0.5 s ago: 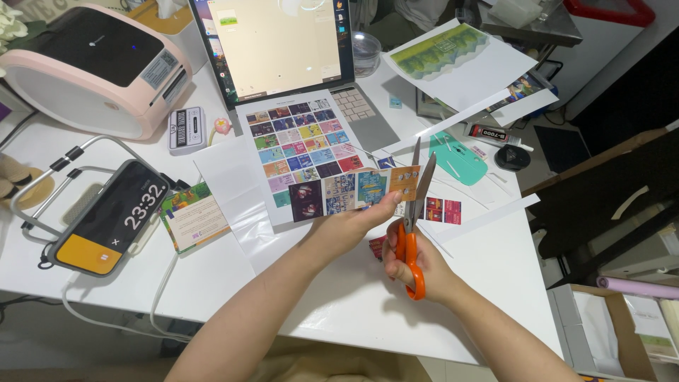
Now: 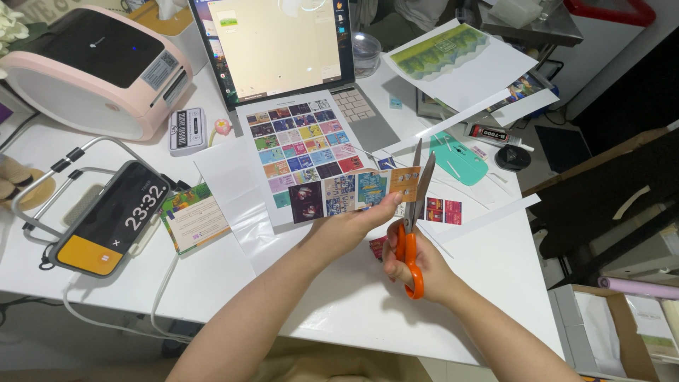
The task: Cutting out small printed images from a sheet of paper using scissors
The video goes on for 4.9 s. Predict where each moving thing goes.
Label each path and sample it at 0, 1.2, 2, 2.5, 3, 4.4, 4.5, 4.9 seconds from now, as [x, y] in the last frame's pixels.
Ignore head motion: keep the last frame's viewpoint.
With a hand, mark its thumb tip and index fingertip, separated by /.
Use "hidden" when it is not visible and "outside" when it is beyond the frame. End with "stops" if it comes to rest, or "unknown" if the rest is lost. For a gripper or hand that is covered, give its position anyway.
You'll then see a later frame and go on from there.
orange-handled scissors: [411, 225] [410, 224] [441, 209] [494, 203] [484, 201] [416, 227] stops
paper strip of four printed pictures: [354, 192] [355, 194] [363, 192] [397, 195] [368, 166] [384, 193] stops
left hand: [398, 209]/[389, 202] [398, 211]/[389, 203] [410, 212]/[399, 203] [419, 207]/[399, 188] [395, 186]/[368, 186] [401, 200]/[406, 212] [402, 200]/[404, 218] [403, 201]/[397, 232]
right hand: [379, 267]/[389, 247] [377, 262]/[389, 246] [398, 234]/[411, 219] [439, 208]/[455, 203] [434, 210]/[447, 203] [403, 284]/[386, 253] [402, 283]/[390, 262] [401, 285]/[382, 248]

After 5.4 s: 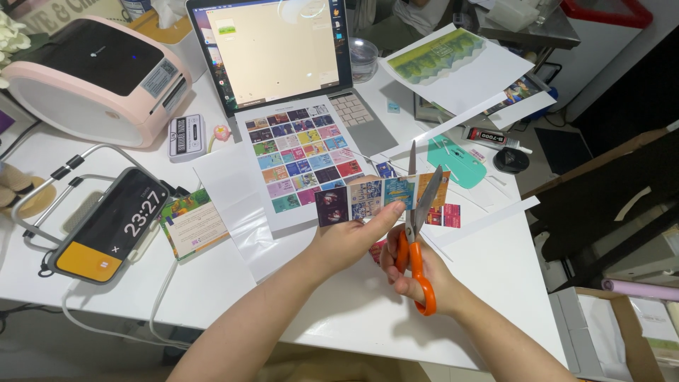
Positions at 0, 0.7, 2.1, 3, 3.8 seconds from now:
right hand: [398, 287]/[394, 258] [393, 281]/[394, 259] [386, 273]/[393, 256] [383, 271]/[392, 257] [382, 270]/[393, 255]

